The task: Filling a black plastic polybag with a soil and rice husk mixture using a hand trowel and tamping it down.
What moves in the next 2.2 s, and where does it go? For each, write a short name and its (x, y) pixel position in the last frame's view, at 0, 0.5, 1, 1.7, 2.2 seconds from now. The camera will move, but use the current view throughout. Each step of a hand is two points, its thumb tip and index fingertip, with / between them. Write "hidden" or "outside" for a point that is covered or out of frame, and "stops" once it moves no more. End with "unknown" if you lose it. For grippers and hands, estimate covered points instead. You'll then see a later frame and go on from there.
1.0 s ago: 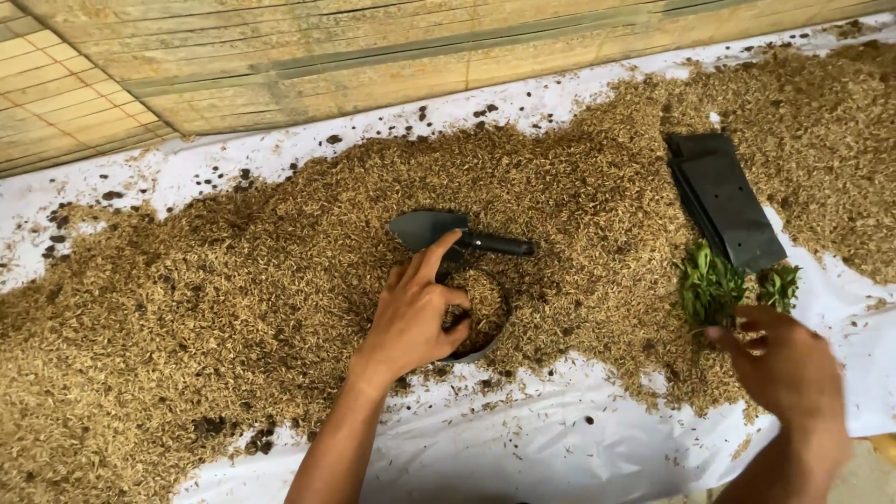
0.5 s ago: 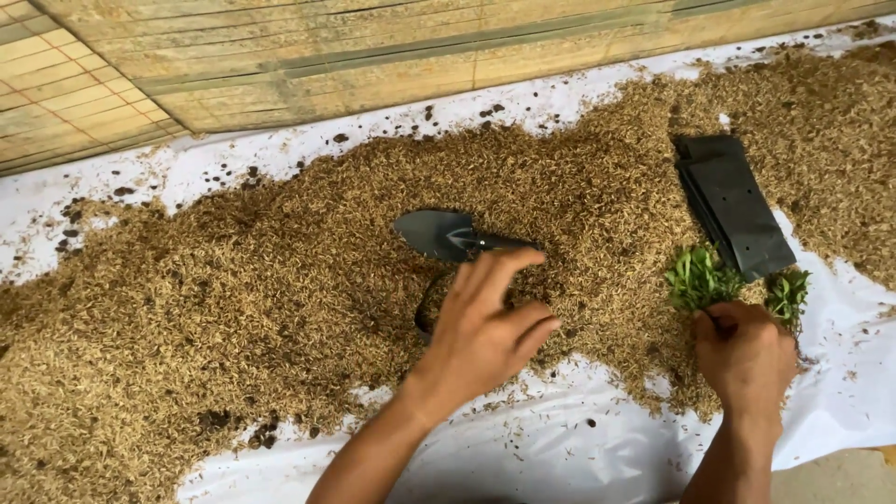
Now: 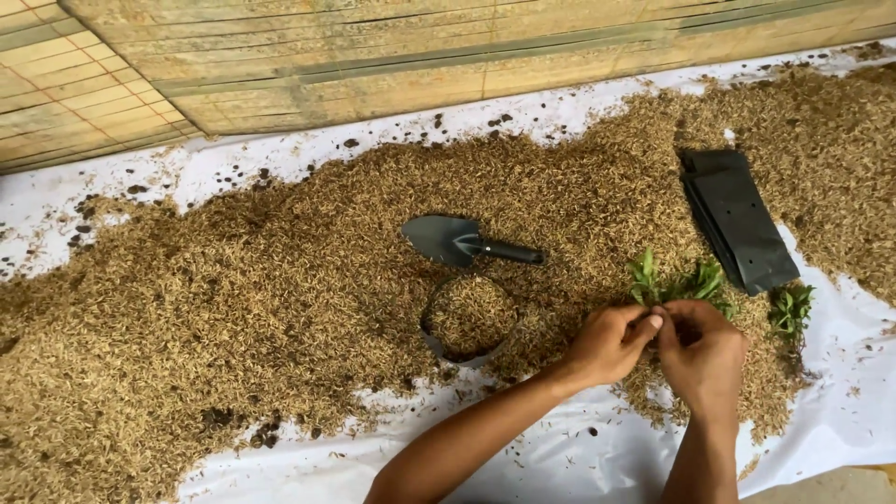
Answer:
bunch of green seedlings: (699, 286) (692, 288) (692, 299) (656, 331) (656, 331)
single green seedling: (643, 277) (649, 285) (604, 272) (515, 247) (455, 251)
left hand: (654, 324)/(658, 329) (642, 318)/(649, 316) (628, 297)/(633, 293) (538, 297)/(542, 285) (468, 292)/(474, 282)
right hand: (665, 319)/(662, 310) (657, 320)/(654, 313) (654, 331)/(651, 316) (615, 304)/(608, 290) (477, 300)/(478, 286)

